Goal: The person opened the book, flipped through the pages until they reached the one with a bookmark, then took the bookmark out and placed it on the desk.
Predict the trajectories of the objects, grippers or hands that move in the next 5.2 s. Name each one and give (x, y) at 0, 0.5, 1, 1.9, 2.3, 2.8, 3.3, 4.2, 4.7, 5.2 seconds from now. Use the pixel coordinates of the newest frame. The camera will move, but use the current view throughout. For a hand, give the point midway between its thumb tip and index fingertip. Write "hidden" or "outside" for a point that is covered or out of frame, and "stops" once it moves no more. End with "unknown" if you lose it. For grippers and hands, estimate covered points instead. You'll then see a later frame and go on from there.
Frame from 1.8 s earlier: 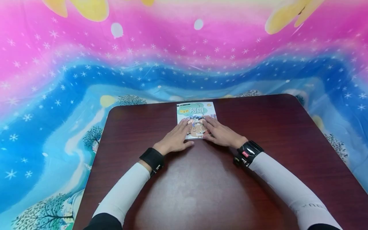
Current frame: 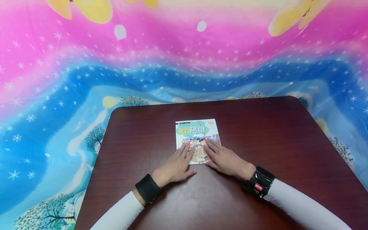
illustrated children's book: (197, 140) (197, 141) (198, 141) (198, 140) (195, 140) (193, 142) (182, 142) (176, 143) stops
right hand: (207, 155) (211, 158) (215, 157) (218, 140) (217, 143) (210, 152) unknown

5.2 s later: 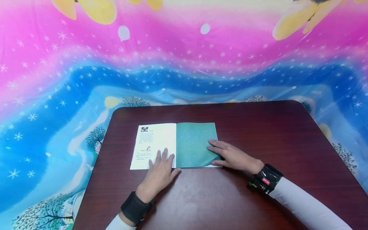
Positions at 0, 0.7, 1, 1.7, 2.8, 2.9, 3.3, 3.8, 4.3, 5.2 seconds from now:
left hand: (178, 163) (182, 163) (183, 162) (180, 161) (172, 155) (170, 153) (163, 148) (166, 148) (172, 154) (176, 157)
right hand: (212, 156) (212, 151) (212, 149) (213, 144) (210, 155) (210, 155) unknown

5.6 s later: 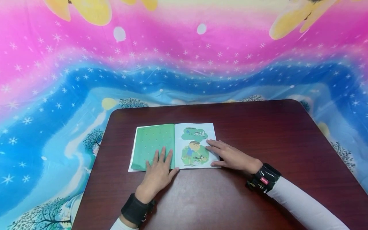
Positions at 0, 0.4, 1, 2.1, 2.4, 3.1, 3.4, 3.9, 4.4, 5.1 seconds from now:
left hand: (177, 160) (178, 160) (180, 161) (178, 158) (177, 158) (175, 156) (171, 154) (163, 149) (161, 148) (170, 155)
right hand: (211, 157) (210, 156) (209, 153) (213, 140) (214, 141) (210, 154) stops

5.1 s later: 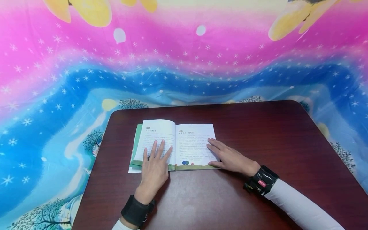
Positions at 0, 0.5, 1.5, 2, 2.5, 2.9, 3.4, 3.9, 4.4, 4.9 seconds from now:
left hand: (170, 156) (171, 158) (177, 161) (178, 162) unknown
right hand: (210, 155) (210, 155) (211, 156) (211, 154) (210, 152) (210, 149) (211, 146) (214, 141) (212, 147) (210, 154)

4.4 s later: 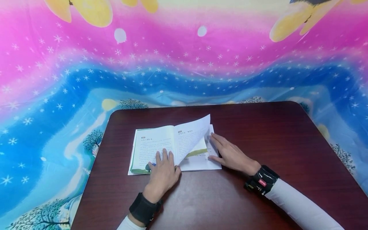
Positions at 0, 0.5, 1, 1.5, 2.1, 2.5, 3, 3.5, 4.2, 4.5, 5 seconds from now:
left hand: (176, 159) (174, 158) (166, 154) (162, 150) (163, 149) (169, 155) (174, 158) (176, 160) (179, 163) (181, 163) (182, 163)
right hand: (212, 148) (210, 155) (210, 155) (210, 156) (210, 156) (210, 156) (211, 157) (212, 158) (211, 158) (211, 155) (210, 151)

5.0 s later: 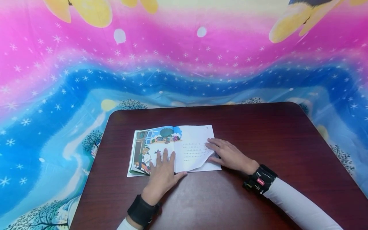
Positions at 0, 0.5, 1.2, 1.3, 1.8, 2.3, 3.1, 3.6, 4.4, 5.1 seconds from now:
right hand: (210, 152) (211, 148) (214, 142) (213, 145) (210, 154) (211, 154) unknown

